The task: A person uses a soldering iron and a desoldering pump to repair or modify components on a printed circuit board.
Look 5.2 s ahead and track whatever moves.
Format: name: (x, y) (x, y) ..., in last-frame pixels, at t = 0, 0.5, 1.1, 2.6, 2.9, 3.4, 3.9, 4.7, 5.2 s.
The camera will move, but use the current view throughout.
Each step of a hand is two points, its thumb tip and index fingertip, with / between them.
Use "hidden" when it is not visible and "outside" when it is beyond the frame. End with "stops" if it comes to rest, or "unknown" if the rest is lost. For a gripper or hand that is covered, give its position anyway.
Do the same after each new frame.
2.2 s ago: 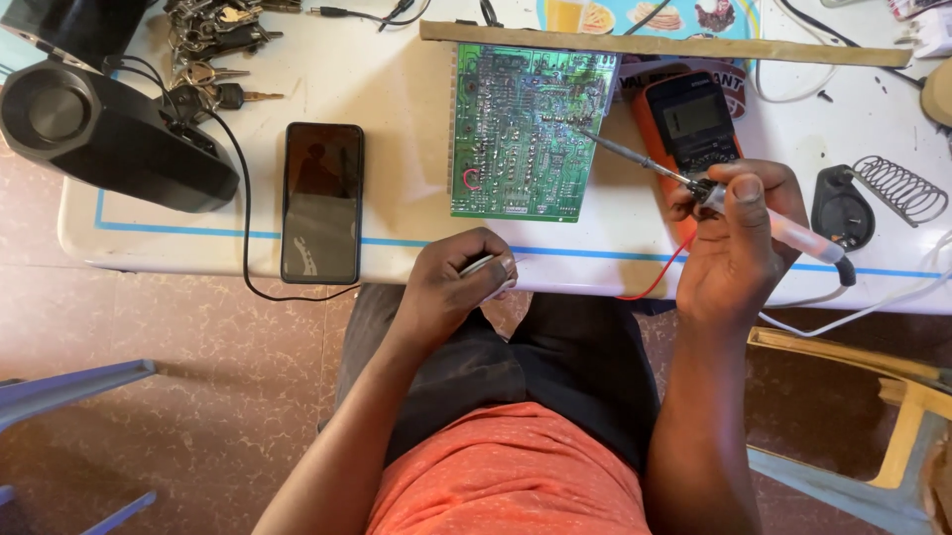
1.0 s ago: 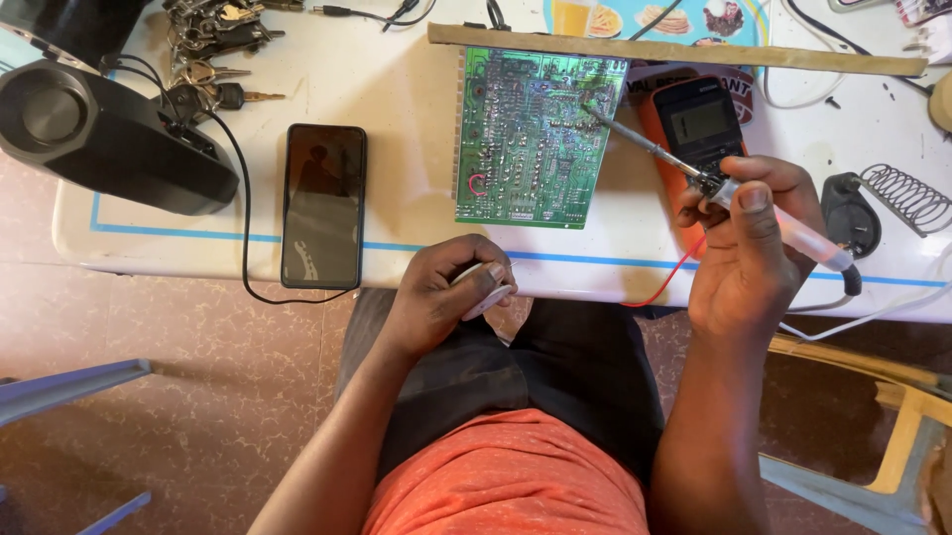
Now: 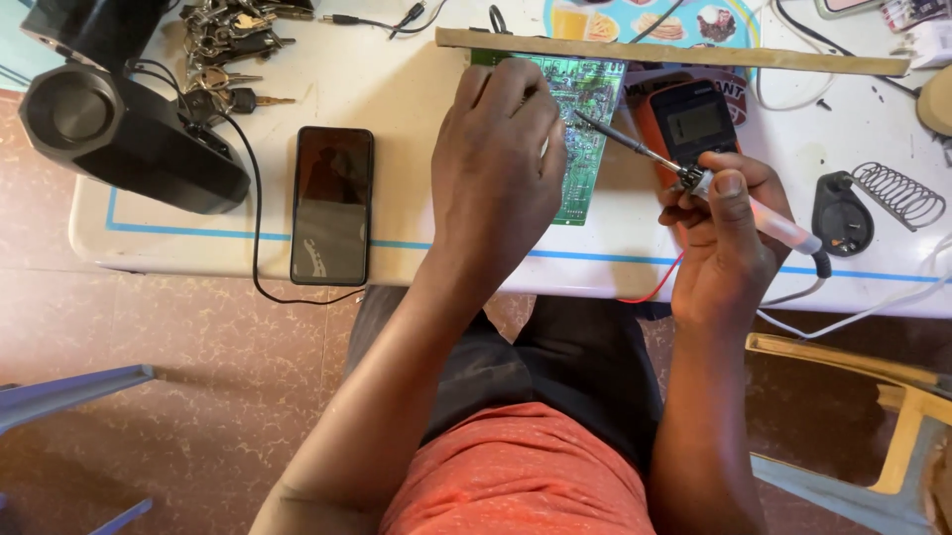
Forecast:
small white solder wire spool: (544, 146) hidden hidden (448, 244) stops
left hand: (557, 114)/(548, 126) (552, 110)/(562, 120) (562, 108)/(561, 129) (458, 221)/(456, 221) stops
right hand: (727, 174)/(711, 162) (736, 175)/(710, 165) (723, 181)/(706, 170) (694, 189)/(693, 175) (702, 189)/(700, 172) (716, 182)/(707, 173) (724, 182)/(712, 171) (725, 163)/(712, 151) (711, 173)/(702, 160)

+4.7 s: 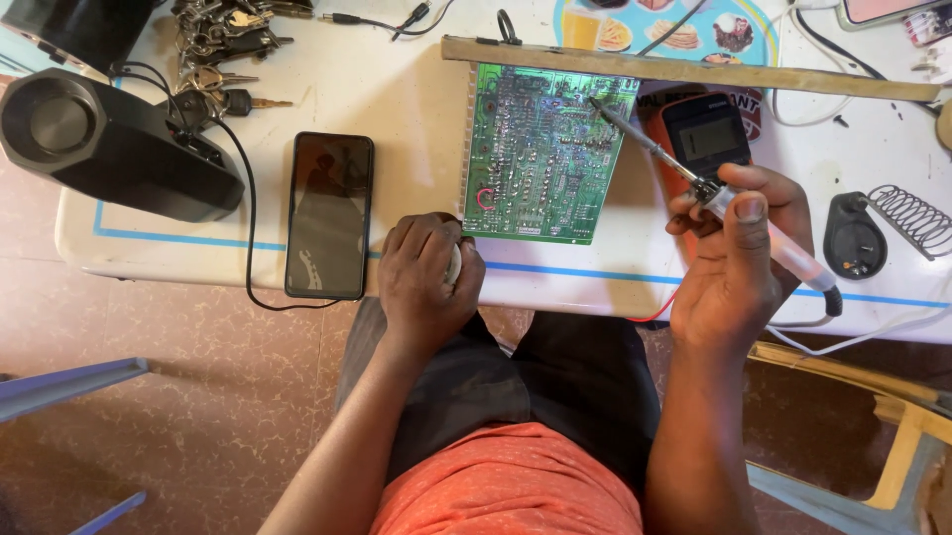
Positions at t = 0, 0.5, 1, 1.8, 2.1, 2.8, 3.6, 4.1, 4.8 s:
soldering iron with translucent handle: (716, 198) (707, 203) (702, 209) (708, 208) (704, 207) (719, 211) (705, 206) (704, 205) (792, 244)
right hand: (751, 198)/(735, 181) (736, 208)/(723, 189) (714, 217)/(715, 196) (725, 214)/(720, 192) (719, 216)/(720, 192) (751, 217)/(736, 196) (736, 212)/(722, 188) (729, 212)/(723, 187) (833, 243)/(798, 228)

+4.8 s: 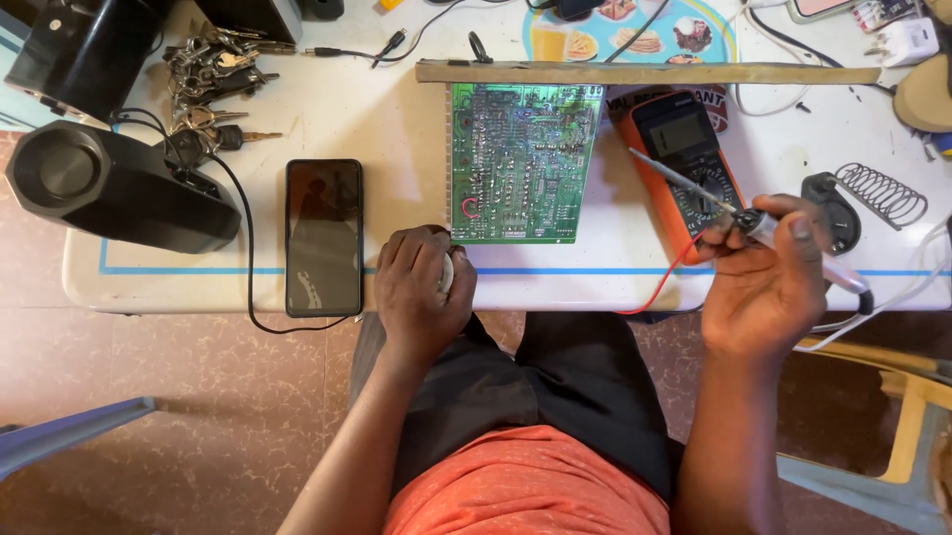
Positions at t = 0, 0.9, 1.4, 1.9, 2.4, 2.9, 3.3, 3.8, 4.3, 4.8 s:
small white solder wire spool: (445, 273) (447, 273) (447, 274) (448, 275) (449, 274) (449, 275) (449, 276) (414, 259) (442, 289) (443, 282)
left hand: (454, 250)/(452, 251) (457, 250)/(455, 251) (457, 252)/(451, 250) (457, 253)/(451, 248) (457, 253)/(451, 248) (456, 255)/(449, 247) (458, 256)/(451, 248) (438, 251)/(443, 235) (449, 247)/(454, 232) (448, 241)/(450, 229)
right hand: (794, 220)/(763, 209) (810, 218)/(775, 216) (806, 221)/(780, 217) (805, 218)/(785, 216) (806, 220)/(782, 216) stops

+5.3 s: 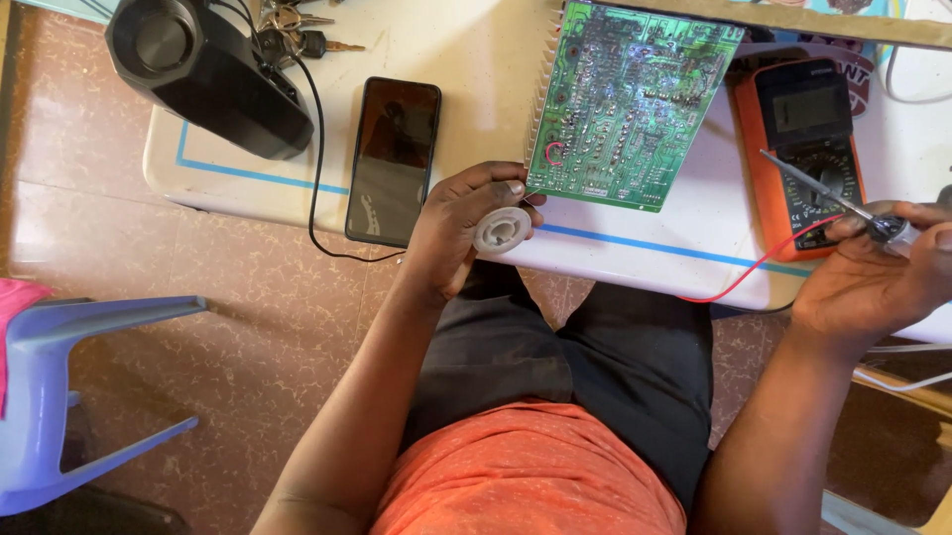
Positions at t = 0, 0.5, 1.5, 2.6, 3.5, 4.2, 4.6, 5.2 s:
soldering iron with translucent handle: (894, 233) (895, 233) (739, 250) (729, 251) (743, 253) (746, 244) (746, 242) (741, 232)
small white solder wire spool: (501, 230) (501, 232) (519, 241) stops
left hand: (515, 189)/(526, 176) (515, 191)/(520, 188) (538, 229)/(552, 230) stops
right hand: (946, 231)/(910, 223) (950, 229)/(907, 219) (764, 247)/(743, 234) (740, 258)/(741, 248) (764, 259)/(758, 243) (783, 240)/(759, 237) (783, 231)/(755, 237) (785, 215)/(743, 219)

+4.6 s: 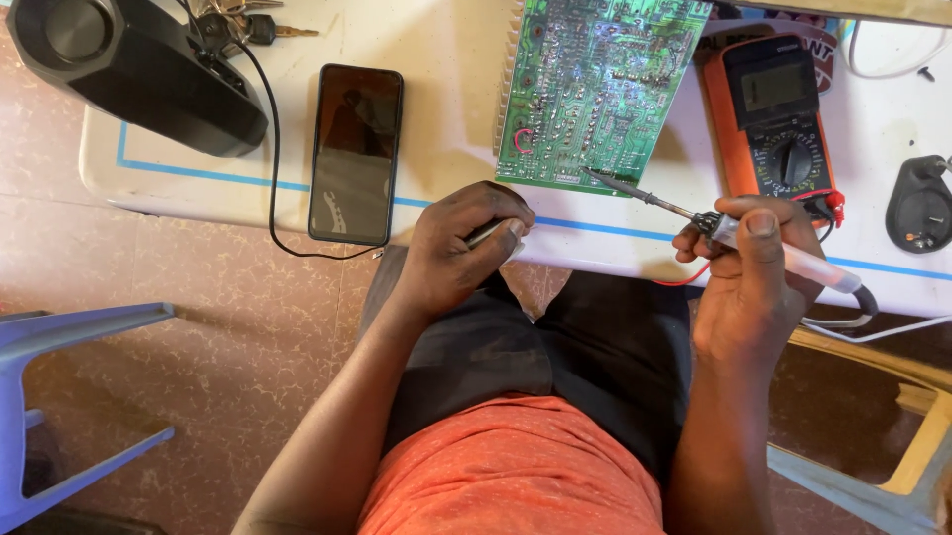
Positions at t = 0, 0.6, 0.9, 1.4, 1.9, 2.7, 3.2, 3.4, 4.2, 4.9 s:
right hand: (758, 215)/(731, 221) (759, 198)/(718, 203) (757, 195)/(714, 202) (760, 193)/(713, 200) (760, 195)/(714, 199) (756, 195)/(717, 203) (757, 195)/(715, 203) (757, 195)/(718, 203) (779, 202)/(737, 207) (760, 212)/(734, 216)

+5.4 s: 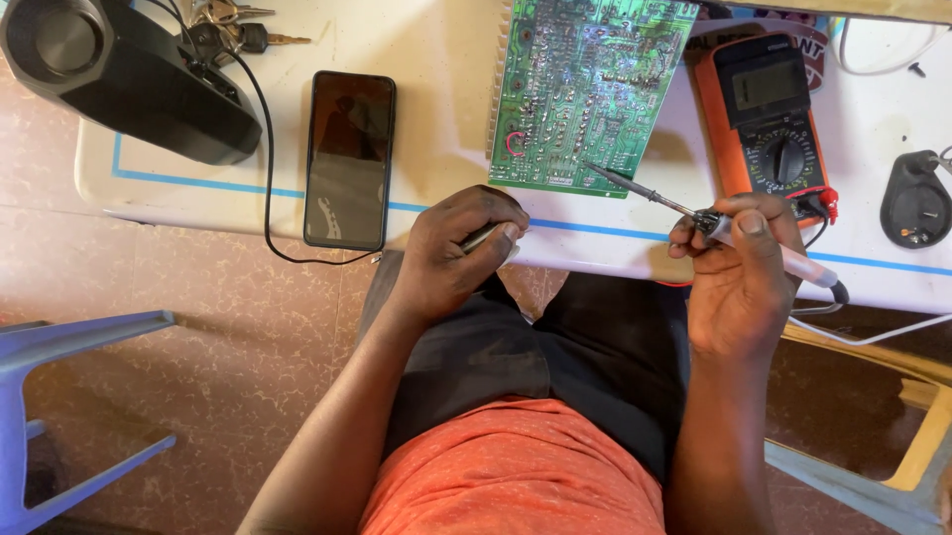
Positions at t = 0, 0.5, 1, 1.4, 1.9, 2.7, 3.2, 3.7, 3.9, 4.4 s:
soldering iron with translucent handle: (718, 226) (733, 237) (730, 239) (724, 247) (725, 249) (761, 253) (776, 234) (771, 226) stops
right hand: (746, 215)/(724, 216) (762, 230)/(738, 230) (757, 227)/(739, 226) (740, 251)/(732, 238) (739, 255)/(736, 244) (785, 247)/(774, 241) (813, 230)/(788, 217) (807, 225)/(783, 215) (811, 225)/(785, 212) (807, 227)/(779, 204)

